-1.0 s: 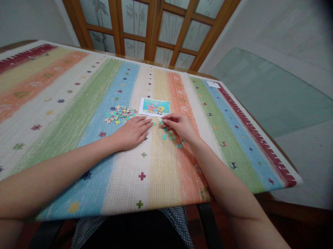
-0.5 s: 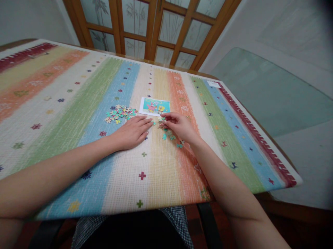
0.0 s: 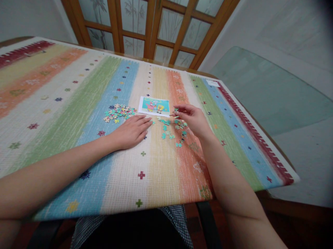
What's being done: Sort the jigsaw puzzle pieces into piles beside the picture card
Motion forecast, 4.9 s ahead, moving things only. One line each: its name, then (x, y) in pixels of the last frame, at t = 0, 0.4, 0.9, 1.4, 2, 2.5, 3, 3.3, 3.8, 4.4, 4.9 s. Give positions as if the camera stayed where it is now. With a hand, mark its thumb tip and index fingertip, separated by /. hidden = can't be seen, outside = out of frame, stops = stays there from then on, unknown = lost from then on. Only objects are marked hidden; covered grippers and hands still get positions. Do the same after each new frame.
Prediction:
teal jigsaw piece: (174, 113) (184, 117) (183, 118) (181, 119) (181, 119) hidden hidden hidden hidden hidden hidden
teal jigsaw piece: hidden hidden (183, 125) (183, 126) (184, 128) (181, 122) (179, 117) (179, 115) (177, 111) (169, 116) (165, 118)
right hand: (174, 113)/(172, 108) (183, 116)/(186, 116) (184, 121)/(184, 124) (186, 128)/(182, 126) (185, 130)/(187, 130) (180, 124)/(184, 125) (176, 118)/(180, 120) (177, 118)/(180, 119) (177, 114)/(182, 114) (169, 119)/(168, 112) (163, 122)/(165, 118)

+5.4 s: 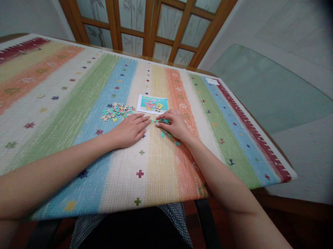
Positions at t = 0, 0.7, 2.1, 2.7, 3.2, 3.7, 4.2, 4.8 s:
right hand: (156, 125)/(156, 120) (154, 122)/(155, 119) (159, 124)/(155, 123) (156, 124)/(155, 122) (158, 122)/(155, 120) (159, 124)/(158, 124) (167, 115)/(163, 115) (193, 101)/(191, 101)

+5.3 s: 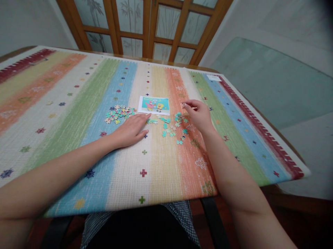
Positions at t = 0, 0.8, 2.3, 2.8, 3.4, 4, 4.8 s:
teal jigsaw piece: hidden hidden (186, 120) (158, 119) (166, 114) (178, 114) (182, 118)
right hand: (184, 104)/(182, 105) (156, 123)/(157, 123) (186, 123)/(191, 122) (159, 120)/(158, 119) (166, 114)/(167, 115) (179, 112)/(177, 112) (184, 118)/(183, 119)

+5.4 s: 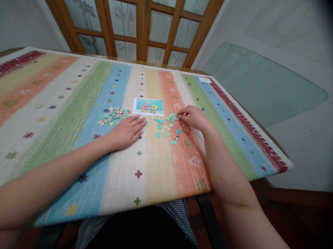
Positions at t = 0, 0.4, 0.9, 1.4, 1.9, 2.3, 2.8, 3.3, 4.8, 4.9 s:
pale patterned jigsaw piece: hidden hidden (173, 115) (172, 114) (177, 109) (178, 117) (178, 119) (178, 119) (162, 115) (167, 114)
right hand: (179, 116)/(176, 116) (179, 113)/(171, 112) (175, 116)/(173, 114) (172, 115)/(172, 114) (180, 111)/(177, 111) (180, 119)/(178, 117) (178, 120)/(178, 119) (179, 121)/(181, 119) (163, 115)/(161, 116) (168, 113)/(166, 113)

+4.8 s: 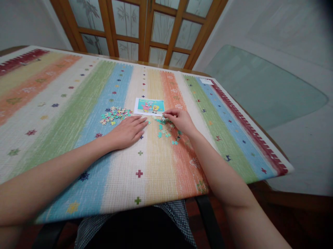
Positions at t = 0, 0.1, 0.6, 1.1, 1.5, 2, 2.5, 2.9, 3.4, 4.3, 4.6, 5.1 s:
pale patterned jigsaw piece: (164, 116) (169, 114) (179, 120) (179, 120) (179, 120) hidden hidden hidden hidden hidden hidden hidden
turquoise jigsaw piece: (180, 132) (180, 132) (180, 132) (180, 131) (183, 127) (169, 120) (169, 120) (170, 118) (177, 113) (166, 120) (168, 124) (180, 120)
left hand: (144, 132)/(147, 124) (144, 132)/(147, 124) (144, 132)/(147, 124) (144, 132)/(147, 124) (144, 132)/(147, 124) (144, 132)/(147, 124) (144, 132)/(147, 124) (144, 132)/(147, 121) (143, 132)/(145, 112) (142, 129)/(147, 119) stops
right hand: (164, 115)/(162, 116) (170, 113)/(168, 114) (178, 118)/(176, 119) (180, 133)/(181, 131) (185, 128)/(184, 126) (171, 121)/(168, 120) (171, 121)/(170, 121) (173, 117)/(171, 118) (178, 113)/(177, 112) (168, 122)/(164, 119) (170, 125)/(167, 126) (182, 121)/(179, 121)

